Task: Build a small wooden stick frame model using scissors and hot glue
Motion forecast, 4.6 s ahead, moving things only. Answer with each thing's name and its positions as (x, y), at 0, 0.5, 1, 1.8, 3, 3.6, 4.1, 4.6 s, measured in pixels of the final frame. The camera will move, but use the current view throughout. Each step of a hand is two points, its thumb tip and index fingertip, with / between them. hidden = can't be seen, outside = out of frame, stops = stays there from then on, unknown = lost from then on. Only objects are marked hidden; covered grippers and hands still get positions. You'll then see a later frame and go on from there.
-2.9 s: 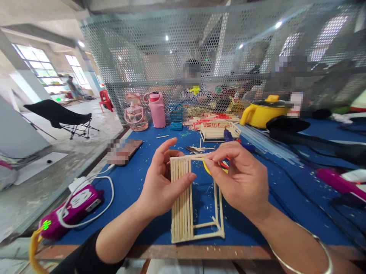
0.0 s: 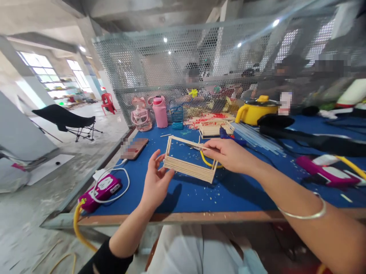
wooden stick frame model: (191, 161) (189, 165) (176, 160) (188, 151) (199, 151) stops
left hand: (174, 166)/(162, 148) (172, 175)/(167, 163) (163, 178)/(163, 168) (179, 165)/(179, 159) (181, 166)/(183, 167) stops
right hand: (203, 150)/(202, 153) (200, 157)/(195, 156) (214, 145)/(206, 130) (225, 153)/(222, 151) (186, 162)/(183, 164) stops

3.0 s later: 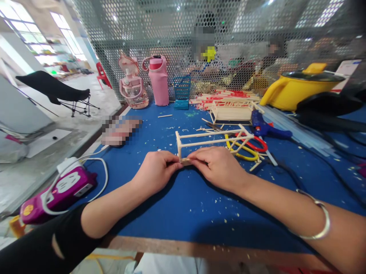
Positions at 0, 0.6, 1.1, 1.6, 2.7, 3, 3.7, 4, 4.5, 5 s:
wooden stick frame model: (210, 145) (211, 146) (210, 145) (211, 146) (192, 146) (193, 145) (186, 143) stops
left hand: (182, 164)/(185, 165) (181, 164)/(184, 165) (182, 163)/(185, 163) (183, 164)/(186, 163) (169, 160)/(164, 162) (161, 170)/(167, 159) (217, 155)/(215, 153) (218, 154)/(215, 160) (197, 154)/(196, 147) (166, 150)/(166, 147)
right hand: (190, 160)/(185, 162) (191, 161)/(184, 162) (190, 160)/(184, 162) (191, 161)/(184, 161) (221, 153)/(220, 152) (222, 152)/(224, 157) (220, 156)/(215, 158) stops

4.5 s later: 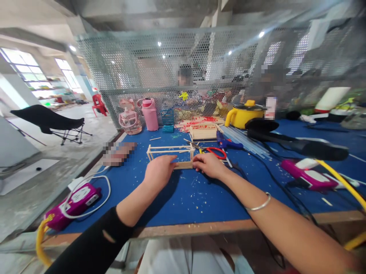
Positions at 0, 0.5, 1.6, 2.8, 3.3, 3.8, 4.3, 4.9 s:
left hand: (176, 163)/(176, 159) (156, 163)/(156, 162) (157, 165)/(159, 164) (159, 164)/(158, 171) (160, 166)/(160, 171) (160, 164)/(159, 169) stops
right hand: (194, 164)/(192, 167) (193, 163)/(192, 166) (192, 160)/(192, 164) (192, 158)/(192, 163) stops

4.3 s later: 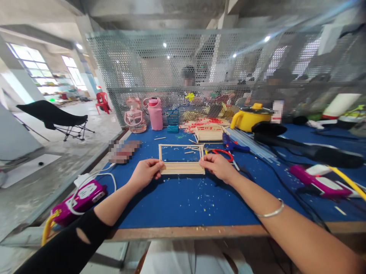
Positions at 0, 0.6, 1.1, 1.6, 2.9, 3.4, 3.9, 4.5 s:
bunch of red-wrapped chopsticks: hidden hidden hidden hidden (195, 124) (194, 126) (164, 135) (170, 138)
right hand: (198, 161)/(202, 166) (198, 159)/(203, 164) (199, 157)/(203, 161) (201, 165)/(200, 162) (203, 117)/(204, 115) (197, 124)/(198, 123) (171, 127)/(169, 128) (179, 134)/(178, 136)

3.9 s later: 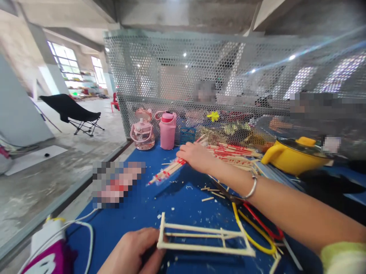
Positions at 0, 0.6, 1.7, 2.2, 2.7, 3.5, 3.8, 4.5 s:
wooden stick frame model: hidden (201, 231) (188, 239) (188, 247) (188, 247) (188, 247) (188, 247) (196, 244)
bunch of red-wrapped chopsticks: (174, 165) (181, 170) (186, 172) stops
long wooden chopstick: hidden hidden hidden hidden outside outside outside (246, 213)
long wooden chopstick: hidden hidden hidden hidden hidden hidden outside (249, 212)
right hand: (185, 157)/(181, 156) (194, 167)/(191, 168) unknown

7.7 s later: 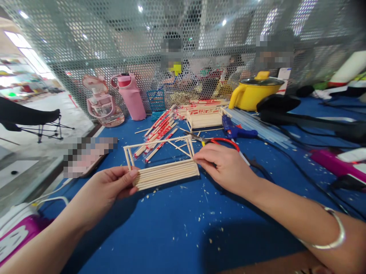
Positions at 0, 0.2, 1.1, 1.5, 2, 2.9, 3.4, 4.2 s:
wooden stick frame model: (162, 164) (163, 163) (149, 156) stops
yellow and red handled scissors: (214, 144) (214, 144) (214, 144) (214, 144) (214, 144) (242, 151) (235, 189) (235, 184)
long wooden chopstick: (174, 164) (174, 163) (178, 166) (176, 176) (173, 181) (168, 191) (174, 194) (178, 190)
left hand: (143, 171)/(142, 180) (144, 172)/(143, 180) (129, 165)/(127, 167) (94, 151)/(93, 156) (202, 174)/(204, 188) (180, 162)/(183, 170) (189, 162)/(190, 174) (190, 166)/(196, 175)
right hand: (199, 159)/(194, 161) (198, 160)/(194, 162) (205, 158)/(203, 163) (203, 166)/(199, 170) (210, 169)/(201, 168) (230, 169)/(218, 152) (200, 213)/(220, 203) (206, 196)/(227, 191)

